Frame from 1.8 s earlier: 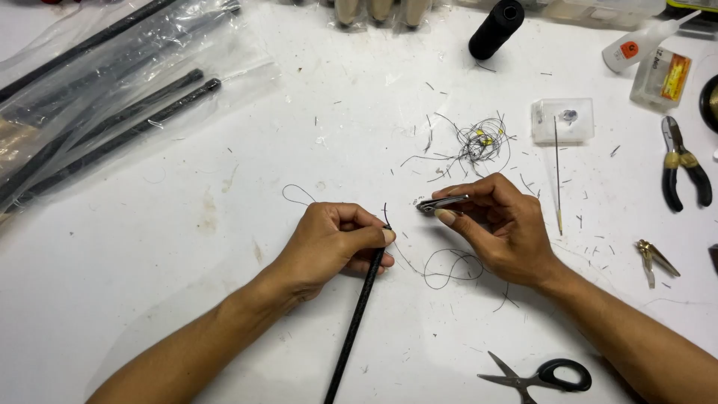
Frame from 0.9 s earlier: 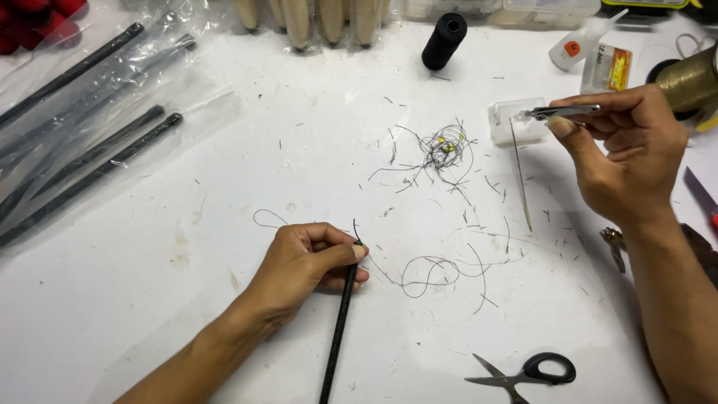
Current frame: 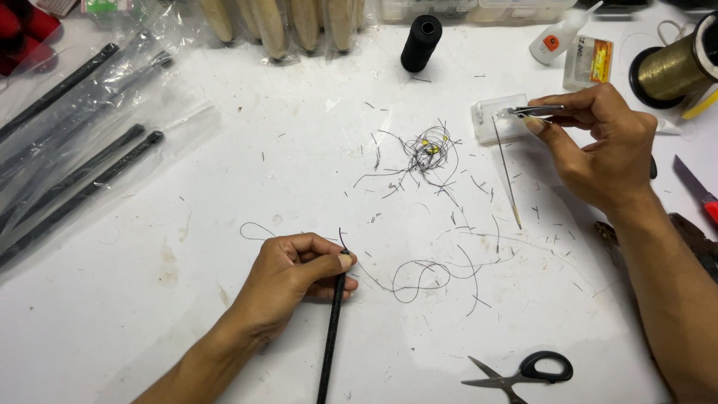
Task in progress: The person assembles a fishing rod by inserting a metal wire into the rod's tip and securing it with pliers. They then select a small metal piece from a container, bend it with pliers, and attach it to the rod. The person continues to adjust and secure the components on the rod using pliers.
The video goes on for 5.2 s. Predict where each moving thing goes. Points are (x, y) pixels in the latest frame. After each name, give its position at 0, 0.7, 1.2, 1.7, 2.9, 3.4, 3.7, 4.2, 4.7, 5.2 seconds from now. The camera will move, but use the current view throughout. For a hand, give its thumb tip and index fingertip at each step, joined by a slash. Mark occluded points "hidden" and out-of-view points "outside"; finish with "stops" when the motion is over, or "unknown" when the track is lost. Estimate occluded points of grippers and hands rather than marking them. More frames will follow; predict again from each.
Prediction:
black fishing rod with wooden handle: (331, 332) (331, 335) (346, 391) outside outside outside stops
silver nail clipper: (534, 110) (535, 110) (593, 146) (641, 360) outside outside outside outside stops
left hand: (351, 259)/(344, 265) (350, 259)/(345, 264) (383, 303)/(379, 301) (471, 379)/(463, 373) outside/(495, 395) stops
right hand: (530, 120)/(554, 104) (532, 118)/(558, 101) (582, 159)/(615, 139) (624, 376)/(699, 378) outside outside outside outside outside outside

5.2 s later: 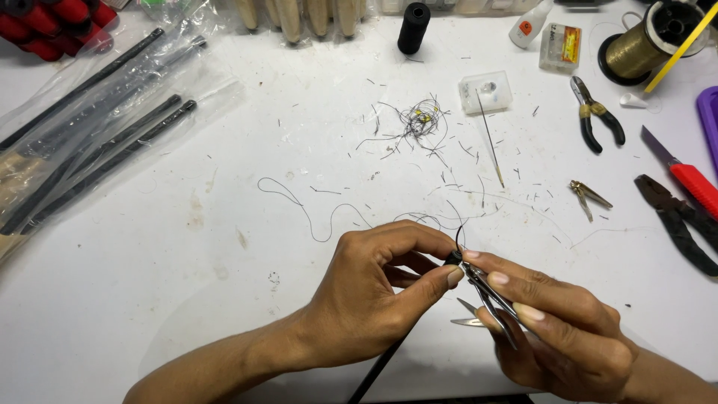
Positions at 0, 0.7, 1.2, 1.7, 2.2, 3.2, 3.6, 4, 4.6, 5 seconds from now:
black fishing rod with wooden handle: (384, 359) (384, 359) (384, 359) (384, 359) (384, 359) (383, 359) (385, 356) (372, 387) (371, 389) (364, 400)
silver nail clipper: (494, 297) (493, 297) (493, 297) (493, 297) (493, 297) (502, 297) (571, 279) (564, 280) (525, 268) (518, 271)
left hand: (457, 270)/(461, 261) (457, 269)/(460, 262) (456, 270)/(459, 261) (456, 268)/(460, 262) (456, 268)/(460, 262) (458, 270)/(459, 263) (452, 269)/(453, 259) (458, 267)/(461, 256) (437, 267)/(463, 264) (432, 279)/(460, 289)
right hand: (494, 317)/(526, 309) (494, 316)/(521, 307) (493, 316)/(527, 308) (490, 314)/(524, 311) (490, 317)/(526, 307) (485, 327)/(537, 302) (551, 299)/(621, 277) (553, 305)/(614, 280) (522, 297)/(567, 256) (515, 295)/(555, 259)

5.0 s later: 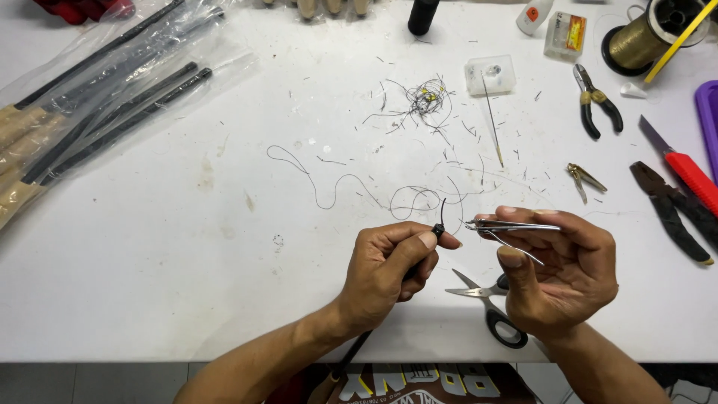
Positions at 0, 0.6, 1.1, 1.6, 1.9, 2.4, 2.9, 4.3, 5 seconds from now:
black fishing rod with wooden handle: (360, 342) (356, 348) (352, 357) (341, 368) stops
silver nail clipper: (510, 228) (506, 234) (492, 263) (485, 262) (483, 262) (481, 262) (480, 262) (484, 263) (490, 262)
left hand: (430, 235)/(455, 247) (433, 235)/(453, 251) (438, 242)/(450, 257) stops
right hand: (506, 249)/(546, 218) (502, 255)/(543, 224) (480, 289)/(523, 264) (477, 286)/(519, 261) (475, 285)/(515, 266) (477, 282)/(514, 264) (476, 283)/(512, 265) (477, 279)/(512, 263) (485, 287)/(527, 262)

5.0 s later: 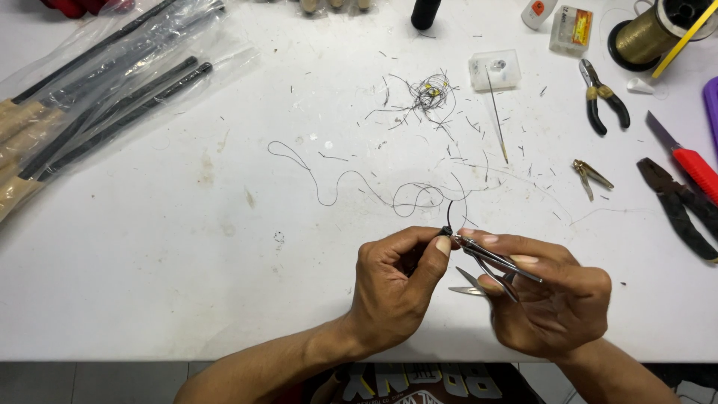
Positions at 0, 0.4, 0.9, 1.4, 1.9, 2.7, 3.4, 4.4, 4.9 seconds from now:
black fishing rod with wooden handle: (342, 369) (343, 369) (356, 355) (366, 331) (307, 307) (258, 236) (244, 233) stops
silver nail clipper: (495, 259) (504, 253) (577, 217) (553, 239) (564, 247) stops
small clear plastic box with yellow-orange label: (571, 30) (571, 30) (571, 30) (571, 30) (571, 30) (571, 30) (579, 37) (454, 228) (457, 226)
left hand: (445, 241)/(460, 242) (444, 241)/(461, 244) (415, 218)/(415, 224) (435, 226)/(426, 220) (412, 227)/(404, 236) (379, 206)/(374, 182) (371, 192)/(361, 181) (441, 251)/(448, 199) (443, 251)/(444, 193)
right hand: (489, 285)/(533, 259) (497, 279)/(548, 254) (560, 239)/(623, 220) (547, 238)/(562, 249) (561, 230)/(576, 224) (587, 67)/(596, 32) (577, 52)/(594, 5) (461, 256)/(450, 212) (471, 254)/(453, 214)

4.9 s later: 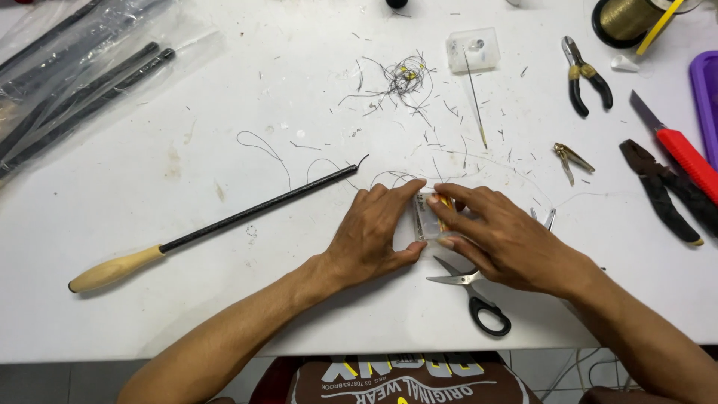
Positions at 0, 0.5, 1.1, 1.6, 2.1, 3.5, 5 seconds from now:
small clear plastic box with yellow-orange label: (434, 215) (431, 203) (434, 206) (447, 204) stops
small cutting pliers with black and yellow handles: (582, 73) (582, 73) (582, 73) (582, 73) (583, 82) (584, 84) (597, 84)
left hand: (422, 240)/(421, 181) (421, 241)/(414, 181) (422, 223)/(411, 202) (447, 190)/(446, 189) (426, 200)/(435, 192) (430, 205)/(450, 190) (451, 197)/(456, 181)
right hand: (448, 244)/(429, 203) (450, 172)/(467, 141) (544, 145)/(548, 144) (620, 114)/(629, 99) (572, 112)/(600, 89) (572, 117)/(599, 91) (602, 99)/(611, 90)

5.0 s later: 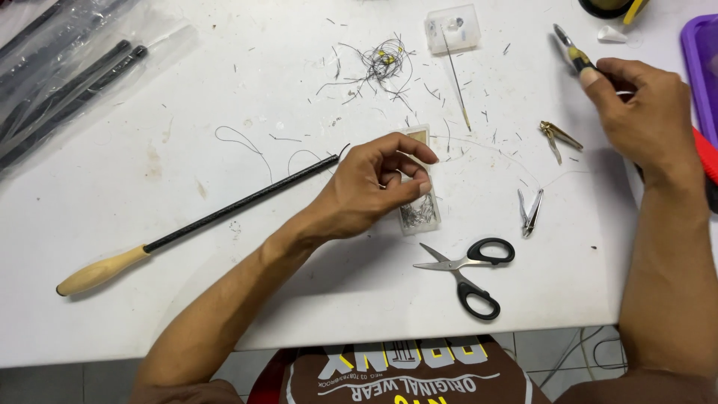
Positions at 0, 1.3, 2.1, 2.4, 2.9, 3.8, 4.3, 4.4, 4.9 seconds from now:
small cutting pliers with black and yellow handles: (579, 58) (491, 209) (526, 239) (522, 245) (468, 276) (440, 286) (447, 287) stops
left hand: (427, 183)/(432, 166) (416, 238)/(438, 227) (437, 268)/(419, 233) (435, 270)/(416, 244) (419, 266)/(385, 250) (411, 267)/(377, 248) (418, 271)/(385, 243) (421, 274)/(388, 245) (419, 270)/(385, 257)
right hand: (586, 74)/(596, 64) (455, 246)/(459, 225) (461, 259)/(487, 239) (462, 264)/(480, 247) (439, 271)/(431, 283) (418, 283)/(391, 268) (424, 279)/(422, 296) (428, 279)/(431, 299) (426, 278)/(419, 289)

